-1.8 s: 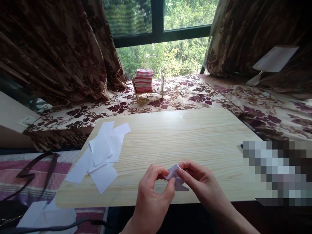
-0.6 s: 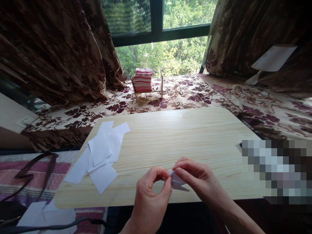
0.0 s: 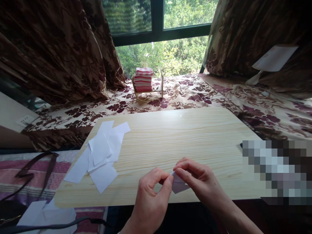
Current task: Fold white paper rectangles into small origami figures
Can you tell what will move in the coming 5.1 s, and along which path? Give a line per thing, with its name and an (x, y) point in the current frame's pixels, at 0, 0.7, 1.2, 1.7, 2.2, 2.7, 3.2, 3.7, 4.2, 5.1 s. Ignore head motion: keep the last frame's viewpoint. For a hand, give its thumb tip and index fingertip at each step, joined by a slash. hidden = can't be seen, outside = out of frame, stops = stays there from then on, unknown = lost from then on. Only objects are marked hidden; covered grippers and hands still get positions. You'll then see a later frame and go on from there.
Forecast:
creased white origami paper: (178, 184) (176, 175) (179, 184) (179, 179) (179, 191) (180, 185) (167, 185) (175, 192) (174, 188) (172, 181)
left hand: (171, 176)/(174, 188) (172, 173)/(172, 189) (172, 167)/(172, 179) (171, 171)/(173, 181) (171, 174)/(169, 187) (170, 172)/(167, 190) (163, 180)/(161, 198) (167, 183)/(165, 201) (168, 181)/(165, 199) (162, 175)/(162, 189)
right hand: (176, 170)/(176, 178) (177, 166)/(175, 175) (177, 170)/(177, 183) (180, 168)/(180, 180) (175, 175)/(178, 189) (181, 172)/(185, 186) (190, 163)/(191, 172) (171, 169)/(176, 184) (172, 174)/(179, 192) (176, 167)/(170, 173)

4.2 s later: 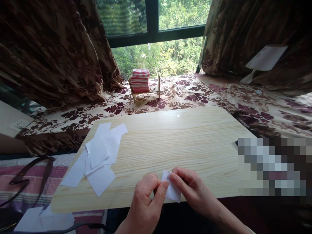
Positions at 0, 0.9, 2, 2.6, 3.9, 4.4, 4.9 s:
creased white origami paper: (171, 188) (168, 181) (167, 175) (167, 179) (161, 174) (169, 184) (172, 192)
left hand: (164, 181)/(162, 199) (159, 175)/(159, 190) (158, 179)/(162, 166) (158, 169)/(163, 173) (154, 171)/(145, 150) (158, 171)/(165, 168) (160, 165)/(163, 178)
right hand: (169, 175)/(176, 192) (172, 168)/(167, 173) (174, 168)/(176, 182) (172, 174)/(166, 175) (187, 178)/(177, 184) (177, 182)/(179, 153) (176, 178)/(168, 166)

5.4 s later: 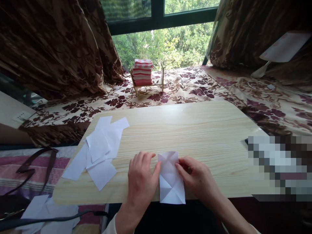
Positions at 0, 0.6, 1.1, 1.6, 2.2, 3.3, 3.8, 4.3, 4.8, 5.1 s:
creased white origami paper: (171, 177) (173, 177) (173, 178) (170, 179) (171, 182) (172, 183) (173, 186) (174, 187) stops
left hand: (158, 163)/(159, 163) (166, 171)/(170, 162) (167, 171)/(169, 162) (161, 166)/(158, 157) (162, 166)/(165, 166) (162, 163)/(163, 171) (162, 167)/(167, 171) (163, 172)/(169, 171) (166, 175)/(170, 176) (168, 175)/(170, 173)
right hand: (176, 164)/(174, 168) (176, 157)/(175, 159) (177, 165)/(176, 167) (176, 164)/(179, 172) (176, 166)/(174, 169) (175, 163)/(176, 172) (176, 166)/(170, 167) (178, 168)/(170, 167) (179, 172)/(172, 171) (180, 170)/(174, 170)

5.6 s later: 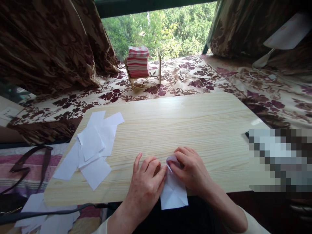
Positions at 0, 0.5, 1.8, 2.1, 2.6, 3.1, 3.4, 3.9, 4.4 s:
left hand: (166, 173)/(169, 168) (165, 173)/(167, 173) (165, 173)/(168, 170) (164, 174)/(168, 169) (169, 189)/(174, 177) (169, 189)/(175, 175) (169, 188)/(175, 174) (168, 190)/(173, 173) (171, 187)/(174, 172)
right hand: (172, 160)/(174, 167) (180, 169)/(171, 169) (176, 172)/(170, 172) (175, 173)/(167, 169) (175, 175)/(168, 172) (174, 172)/(172, 176) (175, 170)/(173, 175) (179, 174)/(169, 174) (187, 172)/(176, 176)

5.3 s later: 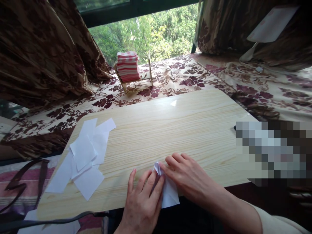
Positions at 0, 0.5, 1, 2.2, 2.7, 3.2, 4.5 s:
left hand: (162, 191)/(165, 176) (163, 191)/(166, 177) (160, 191)/(170, 174) (162, 192)/(163, 174) (162, 192)/(163, 175) (164, 191)/(164, 173) (151, 193)/(156, 179)
right hand: (168, 175)/(162, 169) (171, 168)/(164, 165) (175, 177)/(165, 170) (163, 164)/(154, 169) (156, 168)/(162, 170) (168, 157)/(165, 162) (175, 181)/(163, 174)

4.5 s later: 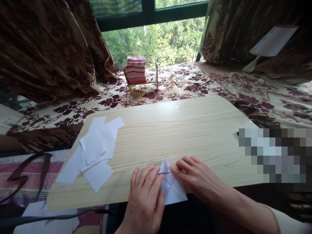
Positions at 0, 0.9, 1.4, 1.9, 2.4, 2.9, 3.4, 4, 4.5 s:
left hand: (160, 187)/(164, 174) (168, 186)/(172, 173) (168, 186)/(171, 171) (169, 188)/(171, 171) (167, 187)/(170, 173) (168, 188)/(171, 173) (167, 188)/(170, 174) (168, 187)/(170, 175) (166, 189)/(171, 179)
right hand: (180, 179)/(170, 171) (179, 178)/(171, 173) (173, 174)/(170, 172) (176, 164)/(169, 164) (179, 169)/(167, 170) (178, 166)/(171, 169) (176, 167)/(170, 169) (172, 173)/(164, 169) (172, 173)/(163, 169)

